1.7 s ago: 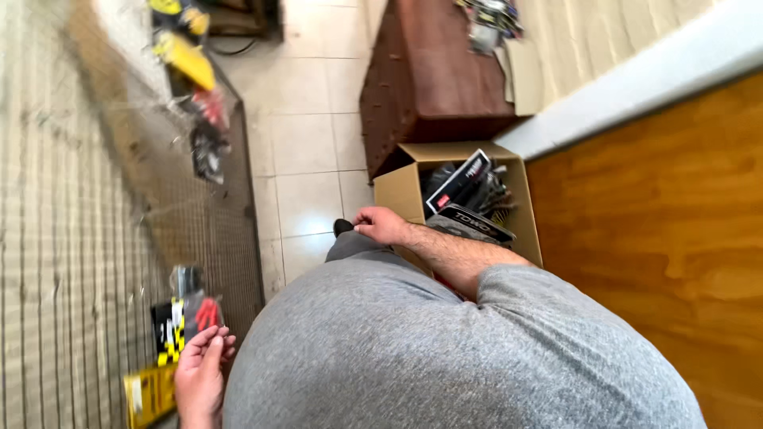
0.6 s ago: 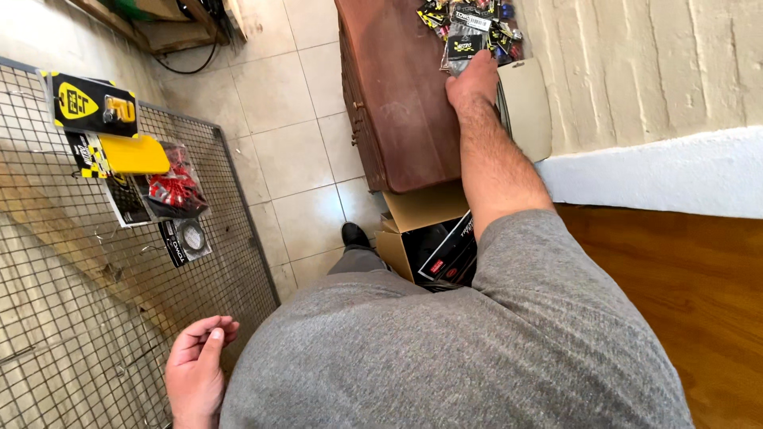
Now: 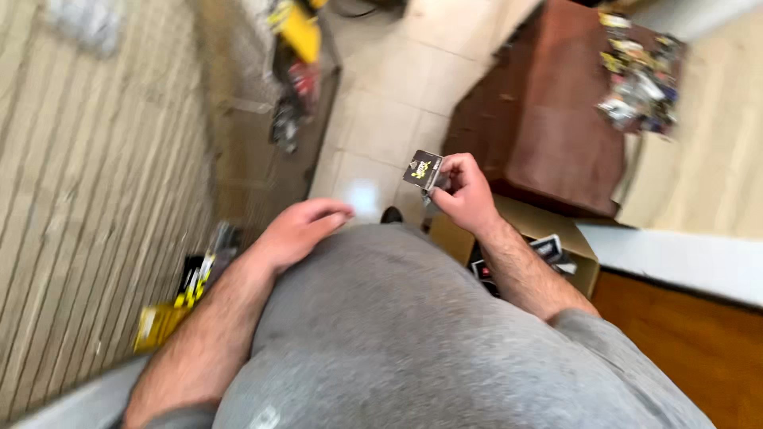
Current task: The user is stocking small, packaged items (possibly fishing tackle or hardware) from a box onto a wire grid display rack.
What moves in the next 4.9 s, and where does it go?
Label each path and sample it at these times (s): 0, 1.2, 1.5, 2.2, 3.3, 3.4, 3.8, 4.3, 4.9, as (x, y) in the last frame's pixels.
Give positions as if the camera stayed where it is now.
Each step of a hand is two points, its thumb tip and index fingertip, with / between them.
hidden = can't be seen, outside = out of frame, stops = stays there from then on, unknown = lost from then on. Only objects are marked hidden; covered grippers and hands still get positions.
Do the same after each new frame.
small packet with black and yellow Nitro header: (423, 173) (246, 259) (226, 246) (200, 251) (193, 245) stops
left hand: (341, 215)/(352, 207) (186, 286)/(155, 261) (183, 282)/(170, 257) (186, 281)/(179, 254) (256, 277)/(253, 271) (281, 280)/(280, 268) (402, 228)/(403, 215) (428, 191)/(431, 181) (466, 159)/(458, 150)
right hand: (433, 189)/(444, 171) (243, 259)/(246, 261) (225, 246)/(227, 248) (204, 243)/(207, 247) (292, 252)/(290, 248) (294, 260)/(288, 251) (333, 242)/(331, 239) (451, 166)/(442, 172) (607, 118)/(623, 107)

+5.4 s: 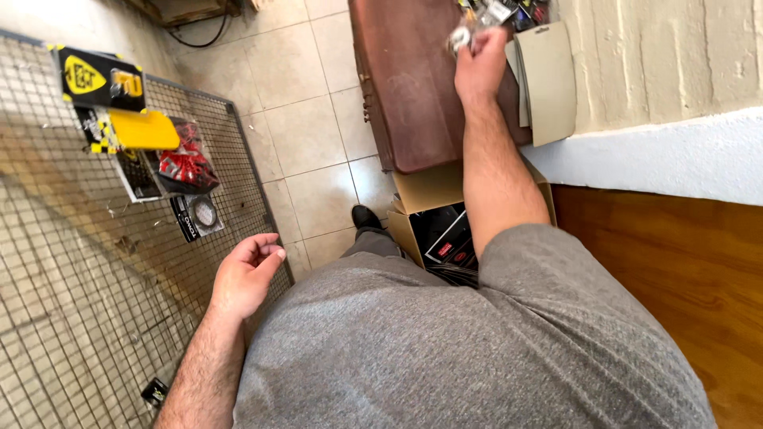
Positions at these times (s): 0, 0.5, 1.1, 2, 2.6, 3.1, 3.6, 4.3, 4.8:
clear Towo packet with round white part: (475, 27) (213, 315) (190, 405) (167, 394) (163, 388) stops
left hand: (281, 253)/(278, 239) (202, 345)/(195, 320) (189, 421)/(191, 416) (180, 428)/(163, 427) outside outside (302, 258)/(294, 241) (302, 222)/(305, 200) (275, 231)/(280, 211)
right hand: (467, 48)/(478, 39) (245, 325)/(235, 314) (170, 415)/(173, 415) (162, 389)/(168, 384) outside outside (210, 357)/(214, 331) (490, 93)/(512, 78) (553, 97)/(555, 100)

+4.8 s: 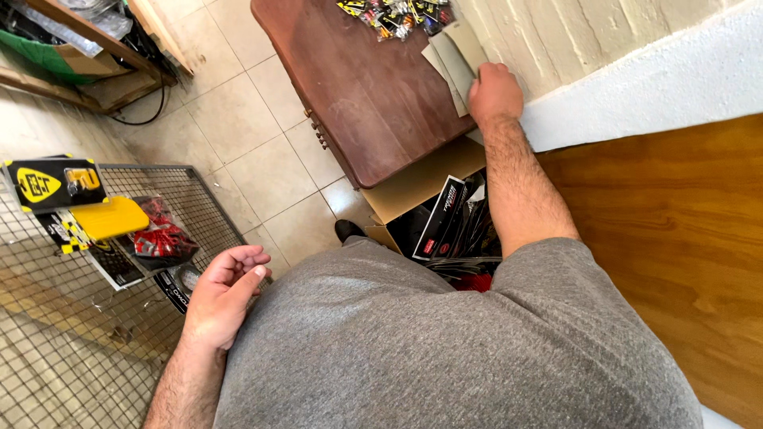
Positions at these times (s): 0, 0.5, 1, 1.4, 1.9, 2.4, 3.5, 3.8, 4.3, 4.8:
blister card of ten chain links: (473, 60) (459, 58) (269, 263) (231, 319) (180, 312) (122, 219) (77, 252) (23, 272) outside outside
left hand: (261, 270)/(261, 252) (240, 290)/(235, 267) (203, 318)/(185, 284) (138, 408)/(147, 392) (73, 402)/(74, 389) outside outside outside outside outside
right hand: (477, 82)/(480, 84) (476, 72)/(474, 67) (280, 261)/(274, 264) (228, 331)/(228, 333) (164, 309)/(165, 311) (88, 207)/(82, 214) outside outside outside outside

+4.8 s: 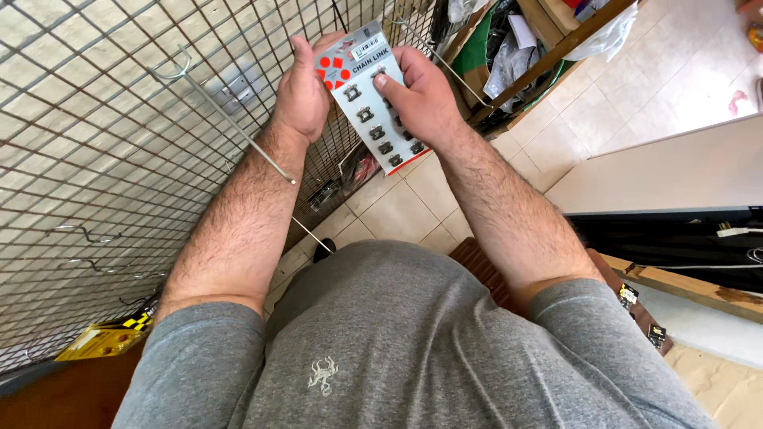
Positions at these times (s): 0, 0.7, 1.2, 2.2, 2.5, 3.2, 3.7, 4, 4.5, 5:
blister card of ten chain links: (374, 99) (375, 101) (349, 79) stops
faded blister card of eight chain links: hidden hidden hidden outside outside (661, 301) (480, 177) (392, 106) (367, 84) (368, 74)
left hand: (292, 39)/(353, 34) (332, 61)/(332, 48) (343, 134)/(301, 86) (540, 256)/(548, 246) (541, 257)/(548, 252) (543, 266)/(565, 240) (433, 195)/(439, 175) (371, 156)/(365, 123) (361, 134)/(353, 104) (340, 96)/(319, 61)
right hand: (378, 77)/(379, 68) (369, 72)/(366, 59) (394, 145)/(396, 118) (594, 418)/outside outside (605, 303)/(603, 297) (469, 182)/(472, 170) (399, 106)/(398, 94) (374, 79)/(369, 69) (380, 76)/(374, 52)

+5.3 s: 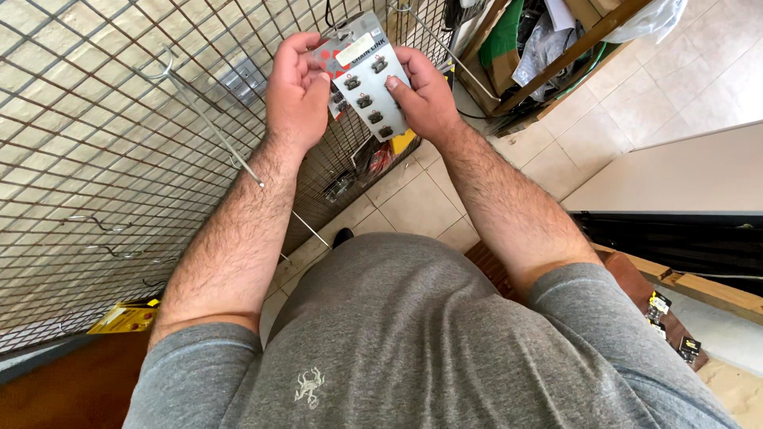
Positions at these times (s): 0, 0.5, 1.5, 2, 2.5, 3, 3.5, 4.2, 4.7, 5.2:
faded blister card of eight chain links: (367, 79) (366, 74) (365, 69) (366, 73) (390, 109) (385, 106) (367, 85) (376, 89) (379, 84) (381, 83)
left hand: (322, 79)/(319, 41) (332, 71)/(325, 25) (329, 58)/(317, 39) (327, 60)/(318, 50) (335, 61)/(331, 22) (343, 58)/(340, 42) (344, 56)/(349, 42) (335, 56)/(347, 33) (331, 58)/(348, 32) (333, 50)/(346, 36)
right hand: (390, 79)/(385, 61) (385, 59)/(377, 36) (385, 54)/(372, 14) (388, 63)/(372, 29) (416, 100)/(406, 76) (425, 94)/(423, 89) (386, 51)/(379, 48) (357, 53)/(348, 16) (360, 44)/(352, 23) (364, 47)/(351, 30)

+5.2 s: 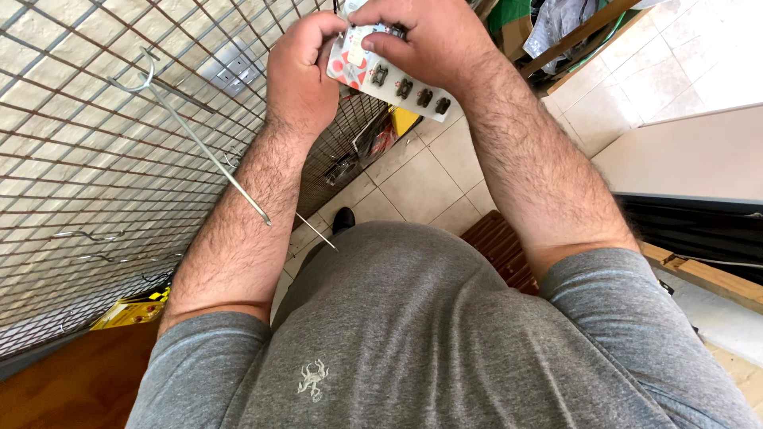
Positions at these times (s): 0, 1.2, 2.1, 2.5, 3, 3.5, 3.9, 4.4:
faded blister card of eight chain links: (384, 67) (339, 53) (328, 46) stops
blister card of eight large dark chain links: hidden hidden hidden outside outside (699, 401) (556, 229) (384, 89)
left hand: (334, 44)/(348, 29) (323, 90)/(319, 48) (428, 241)/(436, 217) (524, 272)/(531, 268) (571, 303)/(582, 299) (597, 307)/(615, 283) (514, 188)/(505, 201) (346, 95)/(340, 86)
right hand: (368, 40)/(354, 20) (356, 31)/(353, 19) (467, 224)/(473, 220) (604, 363)/(611, 363) (599, 415)/outside (670, 413)/(664, 368) (541, 232)/(532, 204) (403, 93)/(408, 49)

